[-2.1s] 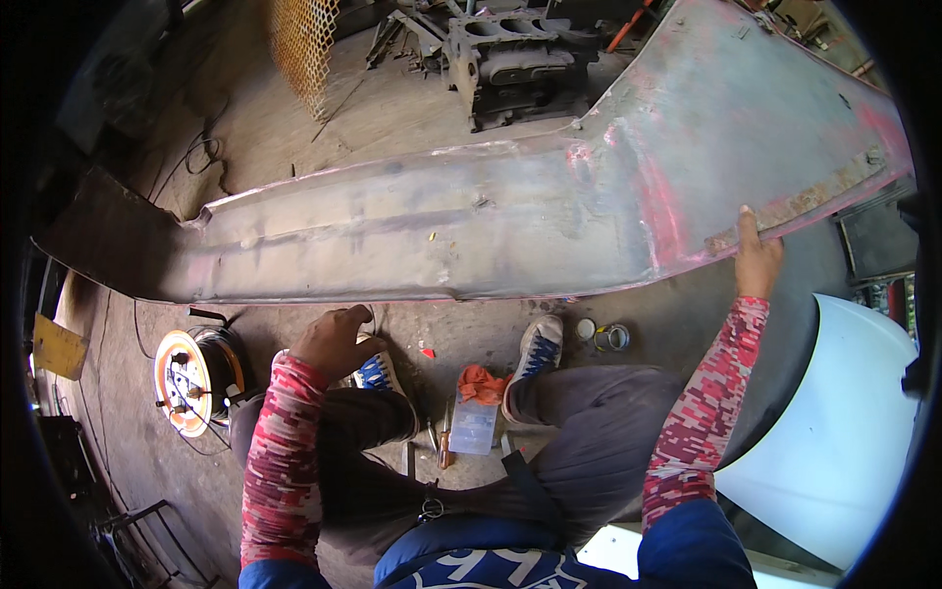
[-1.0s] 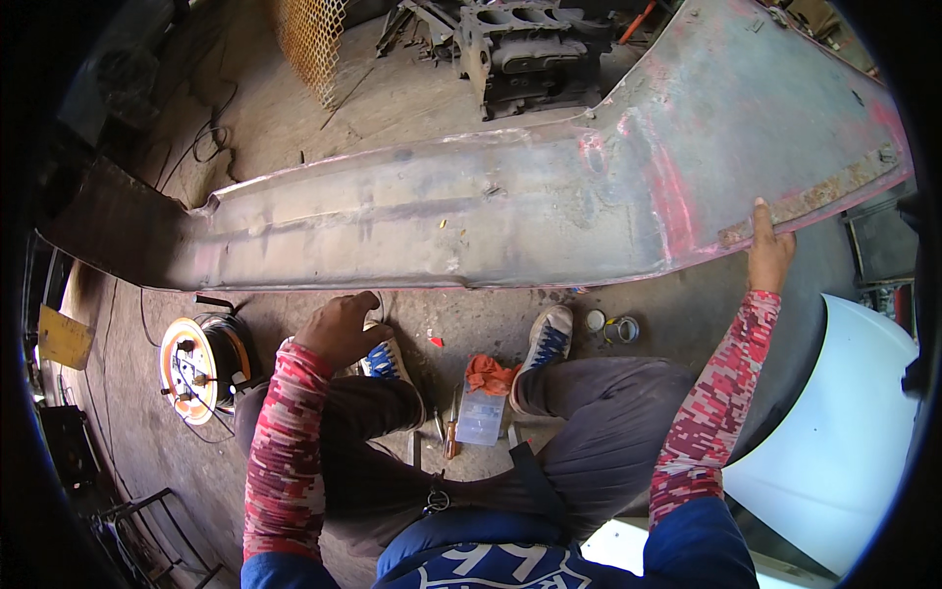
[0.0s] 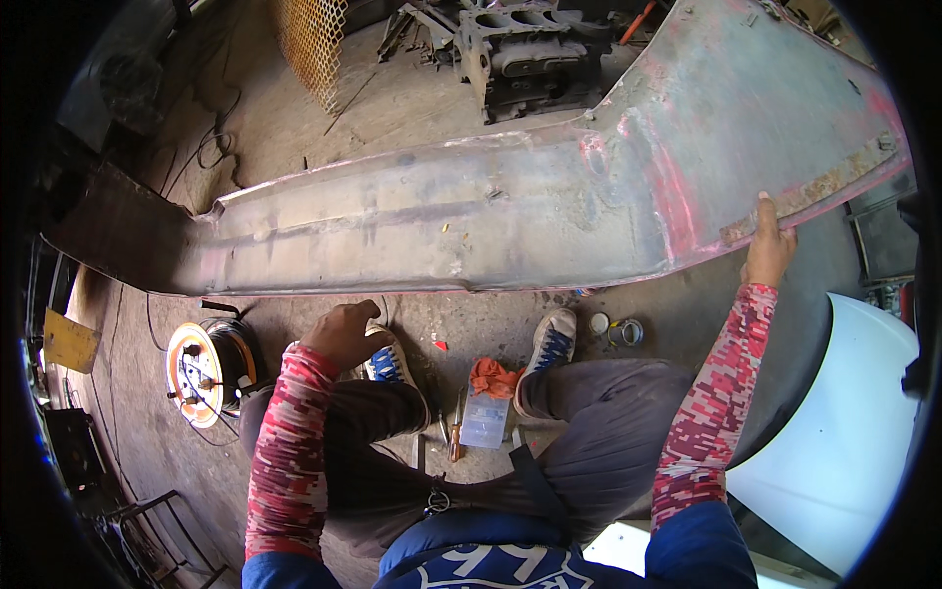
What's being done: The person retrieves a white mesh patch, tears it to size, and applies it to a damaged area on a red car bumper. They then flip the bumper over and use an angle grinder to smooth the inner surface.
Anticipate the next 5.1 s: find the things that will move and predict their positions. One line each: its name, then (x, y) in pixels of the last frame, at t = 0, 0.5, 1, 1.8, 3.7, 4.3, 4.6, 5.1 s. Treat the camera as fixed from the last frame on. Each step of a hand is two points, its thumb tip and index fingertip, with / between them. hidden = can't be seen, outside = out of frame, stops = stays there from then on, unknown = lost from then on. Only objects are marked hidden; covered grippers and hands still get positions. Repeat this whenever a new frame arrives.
orange angle grinder: hidden hidden hidden hidden (330, 399) (181, 392) (74, 332) (289, 127)
left hand: (389, 340)/(375, 315) (387, 341)/(373, 314) (380, 339)/(365, 313) (369, 336)/(359, 306) (355, 409)/(339, 413) (214, 403)/(200, 390) (90, 356)/(114, 276) (324, 189)/(314, 167)
right hand: (765, 192)/(765, 194) (764, 191)/(764, 194) (766, 185)/(768, 191) (768, 179)/(769, 186) (803, 200)/(794, 202) (769, 177)/(768, 181) (757, 173)/(757, 177) (764, 182)/(770, 182)

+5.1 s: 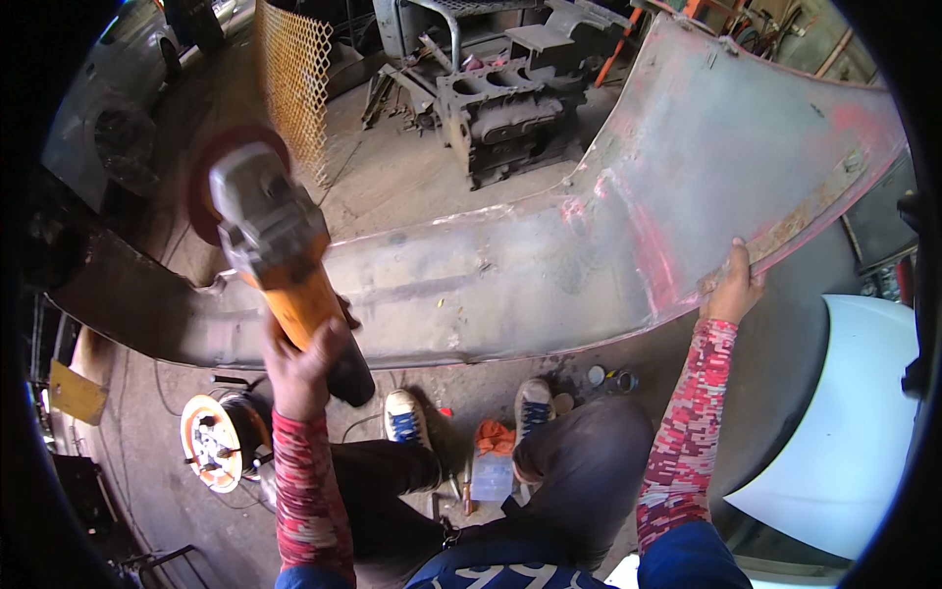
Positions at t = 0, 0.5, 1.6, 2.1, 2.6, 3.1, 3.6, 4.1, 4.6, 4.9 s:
orange angle grinder: (294, 283) (352, 402) (336, 404) (340, 401) (340, 401) (343, 408) (340, 408) (328, 412) (318, 344) (397, 307)
left hand: (331, 318)/(317, 289) (373, 389)/(383, 393) (354, 406)/(335, 419) (367, 393)/(338, 401) (393, 359)/(376, 355) (364, 381)/(340, 380) (358, 405)/(346, 421) (338, 401)/(342, 409) (340, 347)/(340, 351) (427, 335)/(394, 315)
right hand: (739, 237)/(745, 232) (743, 233)/(745, 234) (757, 252)/(778, 243) unknown

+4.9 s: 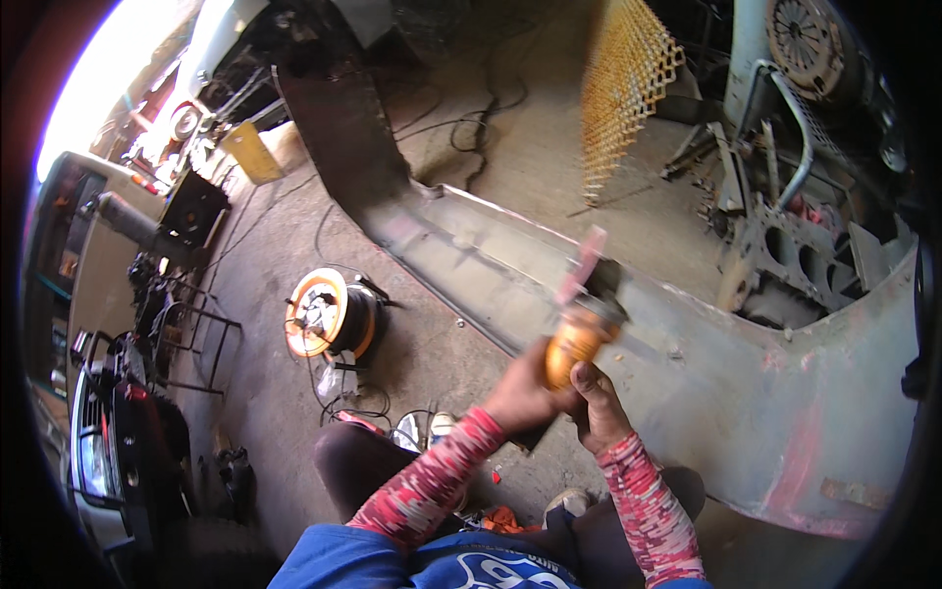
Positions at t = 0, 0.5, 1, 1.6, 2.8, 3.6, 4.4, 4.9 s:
orange angle grinder: (574, 342) (616, 366) (615, 364) (666, 364) (527, 337) (537, 342) stops
left hand: (577, 389)/(565, 343) (550, 448)/(563, 382) (546, 424)/(558, 365) (617, 365)/(625, 343) (512, 384)/(500, 352) (523, 387)/(513, 353) stops
right hand: (587, 368)/(569, 360) (597, 353)/(584, 355) (575, 348)/(572, 354) (643, 338)/(628, 344) outside (692, 527)/(615, 469) (647, 533)/(616, 545) (615, 536)/(580, 520)

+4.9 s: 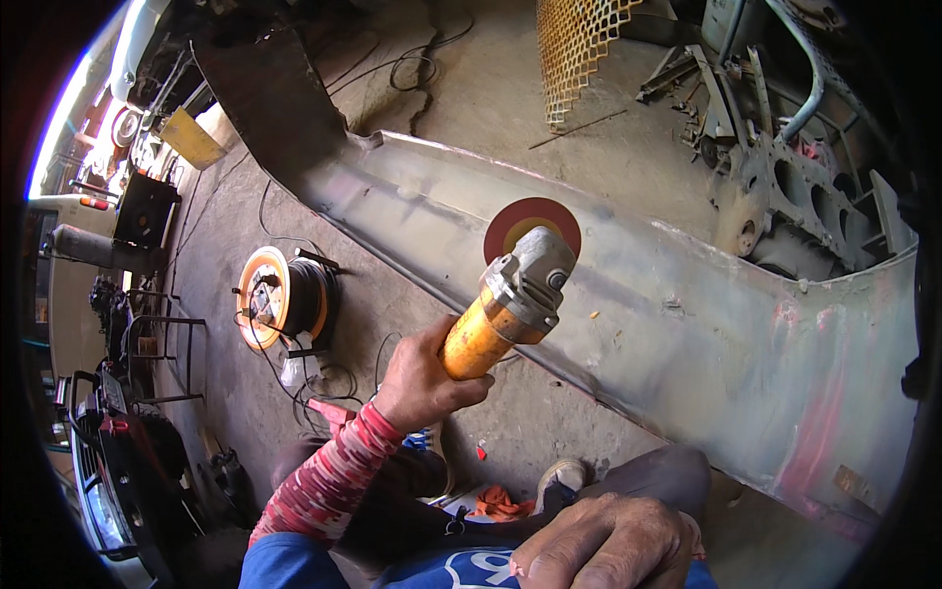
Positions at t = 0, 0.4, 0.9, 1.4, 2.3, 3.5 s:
orange angle grinder: (490, 325) (495, 327) (516, 326) (591, 283) (579, 267) (618, 262)
left hand: (487, 383)/(471, 337) (496, 380)/(479, 334) (514, 373)/(500, 330) (566, 324)/(565, 274) (557, 280)/(569, 256) (592, 276)/(605, 253)
right hand: outside outside outside (581, 320)/(546, 343) (523, 368)/(545, 363) (515, 379)/(527, 373)

